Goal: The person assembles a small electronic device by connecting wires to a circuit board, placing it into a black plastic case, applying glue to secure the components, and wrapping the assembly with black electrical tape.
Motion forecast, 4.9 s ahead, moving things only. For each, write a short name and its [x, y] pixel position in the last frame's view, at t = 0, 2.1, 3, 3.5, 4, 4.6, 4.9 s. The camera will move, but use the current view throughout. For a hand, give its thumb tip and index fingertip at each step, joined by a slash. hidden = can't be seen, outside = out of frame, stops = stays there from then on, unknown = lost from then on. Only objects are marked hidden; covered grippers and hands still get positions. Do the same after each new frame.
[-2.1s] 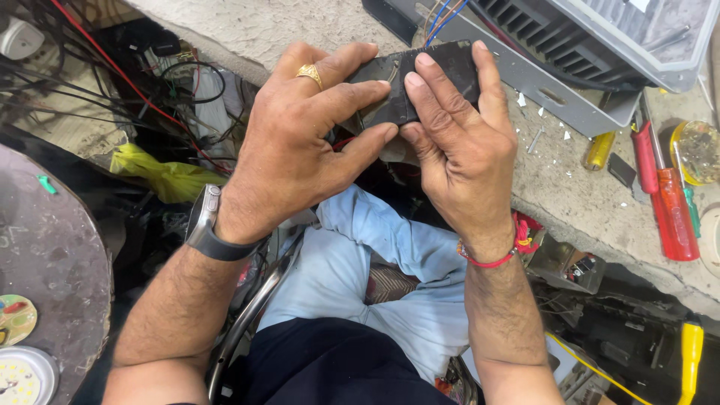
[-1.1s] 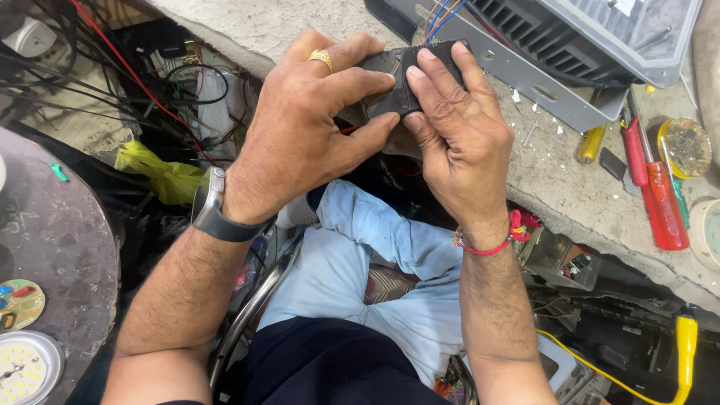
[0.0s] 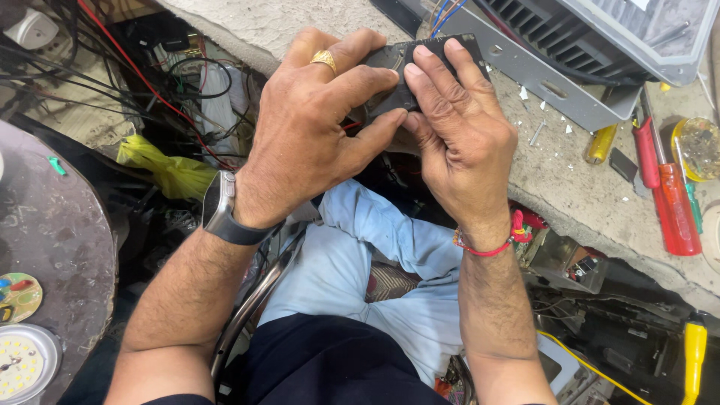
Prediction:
small white glue bottle: hidden hidden [553, 92] [533, 43] [509, 28] [484, 37] [479, 40]
right hand: [406, 109]/[406, 70] [648, 182]/[640, 176] [565, 111]/[533, 70] [513, 41]/[536, 20] [480, 50]/[508, 10] [464, 56]/[473, 19] [465, 57]/[470, 23]

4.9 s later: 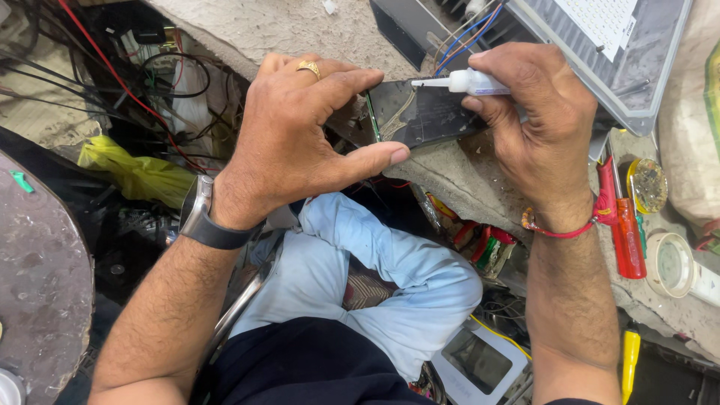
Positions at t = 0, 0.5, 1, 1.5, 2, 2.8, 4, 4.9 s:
small white glue bottle: [484, 83] [482, 83] [500, 86] [499, 115] [493, 117] [574, 131] [617, 173] [617, 173]
right hand: [467, 95]/[478, 68] [468, 92]/[475, 67] [482, 99]/[497, 70] [481, 126]/[495, 98] [478, 129]/[487, 103] [552, 144]/[585, 112] [643, 191]/[700, 186] [422, 139]/[455, 101]

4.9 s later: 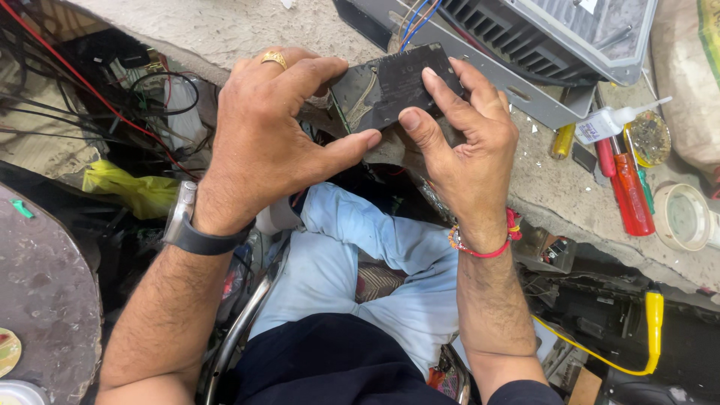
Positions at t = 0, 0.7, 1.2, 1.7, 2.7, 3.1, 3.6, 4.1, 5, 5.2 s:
black plastic case with wires: [396, 88] [394, 91] [394, 90] [394, 90] [392, 91] [394, 91] [388, 100] [388, 100] [389, 90] [392, 89]
left hand: [366, 139]/[336, 75] [364, 136]/[336, 76] [357, 136]/[337, 75] [361, 132]/[338, 73] [361, 132]/[337, 69] [360, 139]/[339, 59] [363, 140]/[337, 72] [364, 137]/[337, 69] [370, 134]/[343, 60] [372, 133]/[342, 61]
right hand: [398, 119]/[427, 76] [393, 124]/[424, 79] [392, 129]/[424, 84] [392, 131]/[423, 87] [391, 135]/[417, 96] [398, 130]/[428, 62] [393, 147]/[392, 65] [388, 144]/[393, 62] [388, 138]/[394, 62] [392, 138]/[395, 57]

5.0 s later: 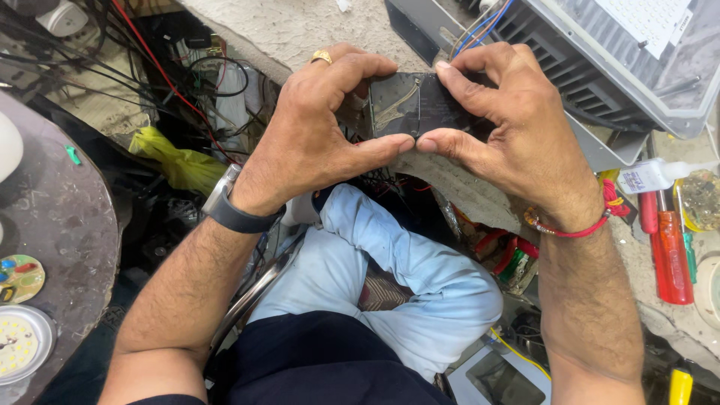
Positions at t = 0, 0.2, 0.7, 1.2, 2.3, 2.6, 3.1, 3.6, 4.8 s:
right hand: [420, 152]/[439, 77] [425, 152]/[441, 73] [428, 154]/[442, 75] [426, 160]/[444, 80] [421, 165]/[444, 84] [418, 164]/[439, 81] [413, 166]/[440, 80] [411, 168]/[435, 81] [420, 164]/[464, 67]

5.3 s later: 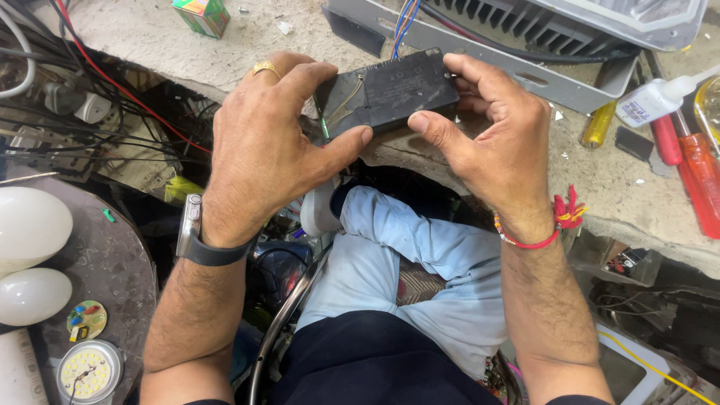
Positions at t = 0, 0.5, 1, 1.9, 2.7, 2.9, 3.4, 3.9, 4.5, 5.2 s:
black plastic case with wires: [387, 94] [381, 94] [383, 97] [383, 98] [384, 96] [387, 98] [380, 116] stops
left hand: [363, 137]/[330, 73] [364, 133]/[329, 65] [366, 128]/[356, 116] [370, 146]/[355, 115] [316, 149]/[269, 61] [297, 137]/[246, 62] [211, 206]/[188, 197] [244, 236]/[236, 237] [271, 256]/[254, 259] [344, 249]/[342, 235]
right hand: [415, 119]/[449, 62] [405, 123]/[436, 73] [405, 125]/[437, 72] [404, 134]/[437, 76] [410, 135]/[449, 62] [416, 128]/[459, 63] [458, 209]/[466, 207] [615, 297]/[604, 291] [483, 175]/[495, 146] [549, 228]/[520, 222]

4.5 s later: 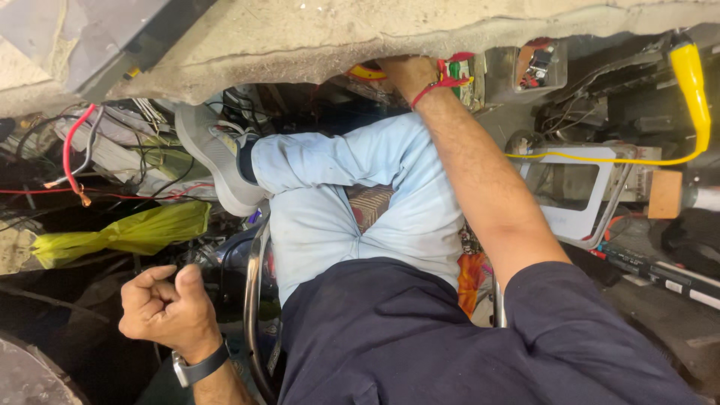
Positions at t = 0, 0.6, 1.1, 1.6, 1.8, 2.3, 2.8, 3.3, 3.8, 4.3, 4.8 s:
roll of black electrical tape: hidden [398, 88] [348, 173] [340, 183] [338, 181] [335, 207] [346, 207] stops
left hand: [183, 259]/[171, 272] [254, 210]/[244, 197] [335, 176]/[320, 149] [334, 184]/[344, 194] [322, 186]/[336, 188] [325, 214]/[319, 189] [334, 221]/[331, 207] [330, 225]/[330, 215] [326, 226]/[330, 219] [326, 226]/[331, 218] [316, 228]/[321, 214]
right hand: [365, 57]/[358, 16] [438, 73]/[409, 83] [374, 172]/[355, 170] [357, 196]/[341, 168] [355, 186]/[347, 171] [347, 179]/[344, 175] [335, 158]/[354, 192] stops

